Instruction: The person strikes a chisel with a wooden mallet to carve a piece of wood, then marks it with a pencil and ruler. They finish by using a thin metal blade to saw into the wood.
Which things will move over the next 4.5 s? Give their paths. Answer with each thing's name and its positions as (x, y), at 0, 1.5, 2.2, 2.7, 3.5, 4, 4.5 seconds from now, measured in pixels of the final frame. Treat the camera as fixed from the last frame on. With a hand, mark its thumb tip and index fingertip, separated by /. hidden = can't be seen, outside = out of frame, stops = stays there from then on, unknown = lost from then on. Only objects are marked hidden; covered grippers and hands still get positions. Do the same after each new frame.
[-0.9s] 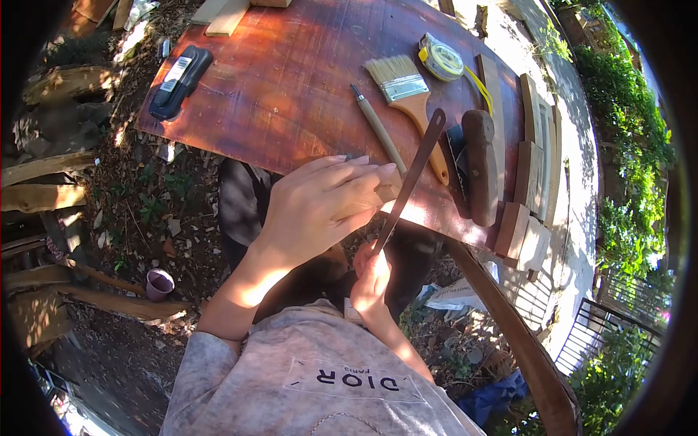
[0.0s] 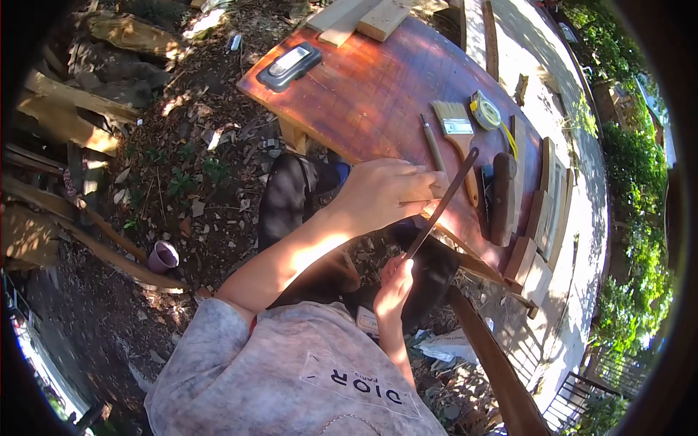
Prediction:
small wooden block: (423, 191) (421, 191) (421, 195) (435, 194) (444, 181) (437, 170) (442, 175)
thin metal saw blade: (443, 204) (442, 222) (443, 243) (480, 270) (455, 223) (438, 215) (440, 224)
left hand: (423, 205)/(438, 176) (430, 212)/(436, 178) (426, 212)/(439, 177) (442, 214)/(446, 176) (447, 190)/(457, 158) (439, 181)/(447, 149) (445, 186)/(453, 153)
right hand: (409, 261)/(389, 265) (404, 298)/(434, 279) (410, 304)/(435, 288) (471, 306)/(476, 302) (456, 271)/(443, 256) (449, 260)/(439, 251) (440, 267)/(432, 254)

